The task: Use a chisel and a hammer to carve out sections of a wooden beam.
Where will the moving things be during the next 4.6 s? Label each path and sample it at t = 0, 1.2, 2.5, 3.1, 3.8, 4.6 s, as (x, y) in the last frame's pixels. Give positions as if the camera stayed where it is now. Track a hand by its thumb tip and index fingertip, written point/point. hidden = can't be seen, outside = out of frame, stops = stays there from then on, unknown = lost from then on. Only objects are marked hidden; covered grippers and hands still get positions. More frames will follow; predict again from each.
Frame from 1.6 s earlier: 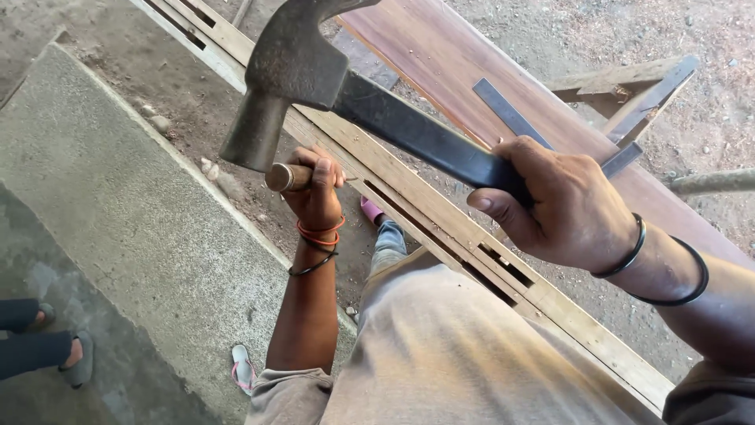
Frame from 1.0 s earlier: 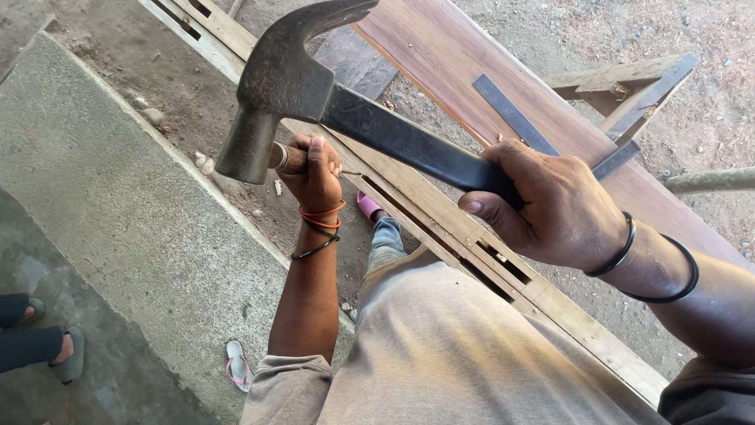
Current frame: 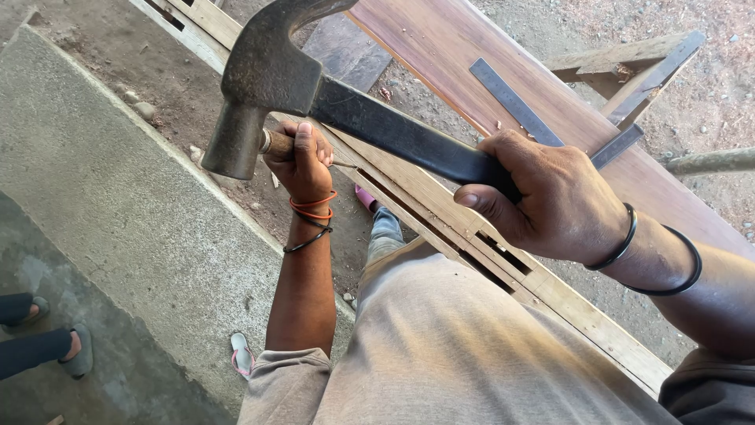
claw hammer with black handle: (357, 114) (355, 118) (347, 161) (343, 162) (347, 149) (316, 111)
chisel with wooden handle: (297, 151) (287, 157) hidden hidden (322, 153) (319, 150)
left hand: (307, 123)/(305, 141) (288, 127)/(289, 145) (332, 132)/(331, 144) (334, 133)/(333, 139) (342, 136)/(337, 145) (340, 131)/(341, 143)
right hand: (464, 205)/(482, 170) (464, 204)/(480, 166) (430, 209)/(471, 189) (422, 209)/(454, 186) (426, 204)/(464, 183) (429, 206)/(457, 173)

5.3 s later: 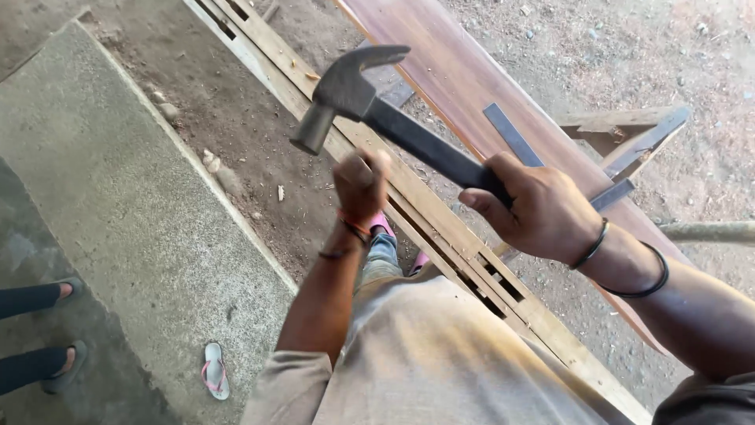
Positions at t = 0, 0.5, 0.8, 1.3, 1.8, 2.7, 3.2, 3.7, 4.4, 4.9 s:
claw hammer with black handle: (401, 128) (392, 38) (367, 139) (389, 136) (471, 208) (459, 238) stops
chisel with wooden handle: (363, 172) (330, 142) (340, 152) (357, 164) (317, 137) (314, 128) (319, 127) (320, 125) (323, 121) (302, 141)
left hand: (379, 157)/(376, 166) (348, 122)/(346, 135) (356, 136)/(354, 141) (375, 146)/(374, 158) (282, 117)/(315, 124) (280, 118)/(318, 120) (286, 115)/(323, 118) (286, 113)/(322, 116) (293, 114)/(328, 118) (267, 142)/(302, 134)
right hand: (468, 201)/(493, 192) (449, 170)/(488, 139) (429, 189)/(470, 173) (440, 195)/(472, 190) (499, 254)/(514, 256) (485, 280)/(507, 279) stops

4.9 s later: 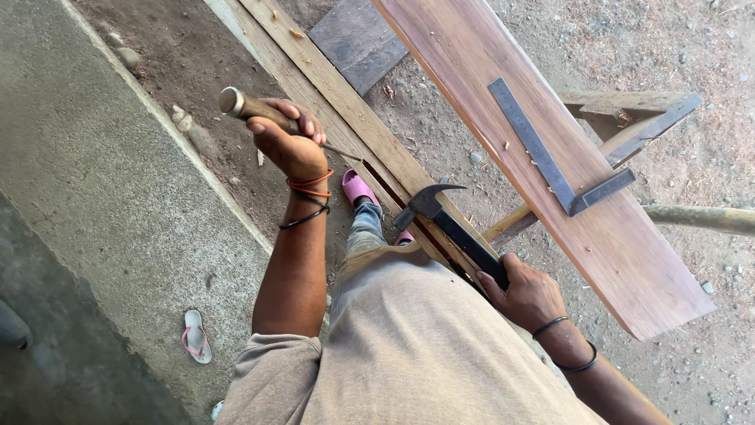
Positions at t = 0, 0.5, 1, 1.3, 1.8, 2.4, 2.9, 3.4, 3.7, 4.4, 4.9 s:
claw hammer with black handle: (454, 230) (460, 217) (416, 44) (372, 158) (375, 155) (382, 159) (320, 26) (332, 89) (373, 145) (373, 146) (396, 141)
chisel with wooden handle: (288, 124) (326, 108) (335, 136) (327, 151) (326, 150) (323, 152) (327, 144) (326, 142) (324, 143) (323, 144) (330, 143)
left hand: (246, 126)/(287, 114) (307, 112)/(335, 102) (327, 147)/(348, 129) (322, 144)/(336, 136) (316, 147)/(340, 142) (315, 144)/(335, 138) (315, 152)/(336, 137) (312, 152)/(334, 134) (315, 151)/(336, 147) (314, 142)/(333, 136) (319, 154)/(338, 138)
right hand: (480, 276)/(504, 275) (487, 266)/(503, 262) (500, 201)/(528, 167) (445, 221)/(487, 208) (440, 215)/(479, 198) (441, 217)/(478, 194) (468, 226)/(496, 167) (448, 215)/(483, 195) (436, 214)/(470, 202) (441, 209)/(481, 199) (442, 213)/(473, 205)

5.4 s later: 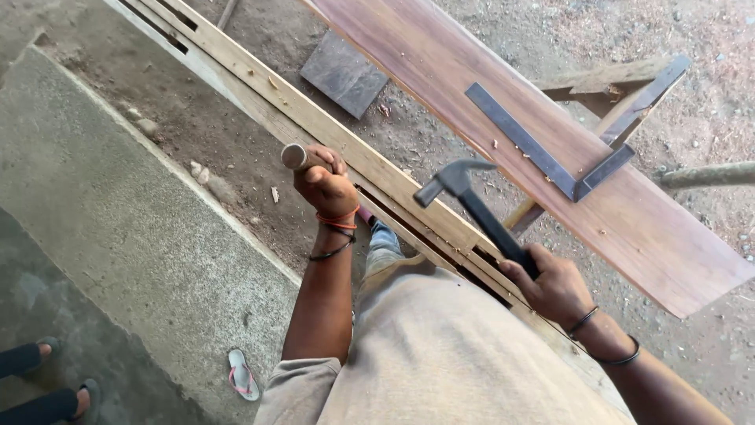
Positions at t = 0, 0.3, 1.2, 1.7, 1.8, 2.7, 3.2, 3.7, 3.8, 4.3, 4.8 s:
claw hammer with black handle: (481, 214) (465, 238) (461, 235) (463, 229) (463, 230) (462, 221) (463, 224) (463, 223) (463, 224) (463, 222) (395, 86)
chisel with wooden handle: (317, 165) (349, 200) (290, 138) (323, 150) (333, 211) (274, 136) (279, 136) (280, 136) (282, 134) (294, 137) (308, 141)
left hand: (310, 171)/(326, 157) (326, 183)/(336, 182) (245, 120)/(286, 127) (337, 148)/(325, 140) (355, 194)/(347, 165) (228, 135)/(275, 123) (232, 134)/(282, 124) (231, 135)/(281, 125) (233, 132)/(283, 124) (268, 140)/(306, 128) (287, 146)/(323, 139)
right hand: (505, 265)/(519, 259) (487, 286)/(508, 281) (480, 277)/(502, 273) (482, 279)/(507, 270) (484, 277)/(508, 269) (484, 275)/(510, 270) (484, 276)/(506, 266) (485, 277)/(507, 269) (485, 277)/(508, 269) (486, 274)/(506, 265) (455, 187)/(478, 145)

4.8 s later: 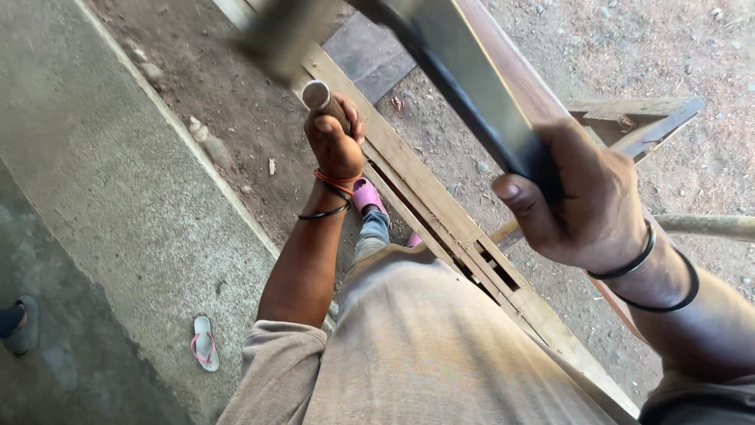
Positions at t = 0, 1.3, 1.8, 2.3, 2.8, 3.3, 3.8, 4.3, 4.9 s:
claw hammer with black handle: (454, 71) (355, 98) (381, 144) (381, 147) (390, 146) (378, 122) (382, 144) (437, 145) (464, 237)
chisel with wooden handle: (335, 117) (337, 138) (338, 145) (339, 150) (341, 145) (341, 139) (343, 146) (375, 189) (307, 108)
left hand: (315, 117)/(347, 119) (321, 150)/(346, 141) (331, 147)/(353, 153) (326, 145)/(351, 157) (328, 152)/(348, 158) (324, 149)/(351, 138) (331, 144)/(355, 149) (380, 187)/(385, 177) (265, 91)/(308, 99)
right hand: (495, 183)/(523, 146) (460, 212)/(487, 163) (454, 220)/(489, 200) (446, 211)/(486, 198) (446, 210)/(484, 199) (443, 201)/(482, 185) (440, 209)/(476, 195) (475, 216)/(496, 207) (493, 285)/(509, 270)

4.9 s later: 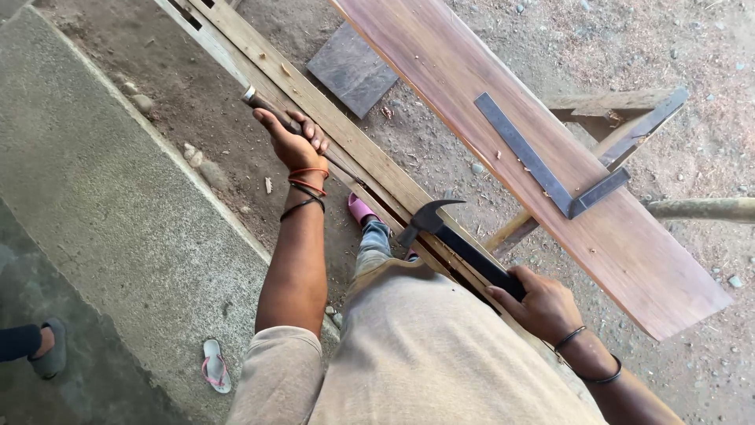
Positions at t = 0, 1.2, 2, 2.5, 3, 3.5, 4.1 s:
claw hammer with black handle: (460, 244) (456, 244) (455, 242) (455, 239) (376, 95) (344, 157) (349, 155)
chisel with wooden handle: (295, 128) (286, 124) (304, 109) (271, 137) (311, 150) (304, 155) (307, 157)
left hand: (252, 115)/(295, 119) (246, 115)/(290, 114) (271, 98)/(311, 104) (225, 138)/(271, 127) (297, 167)/(320, 144) (296, 159)/(314, 138) (298, 159)/(317, 149)
right hand: (492, 291)/(508, 275) (486, 286)/(504, 276) (485, 286)/(502, 277) (488, 284)/(504, 275) (466, 218)/(487, 171) (428, 230)/(447, 199) (425, 220)/(437, 177)

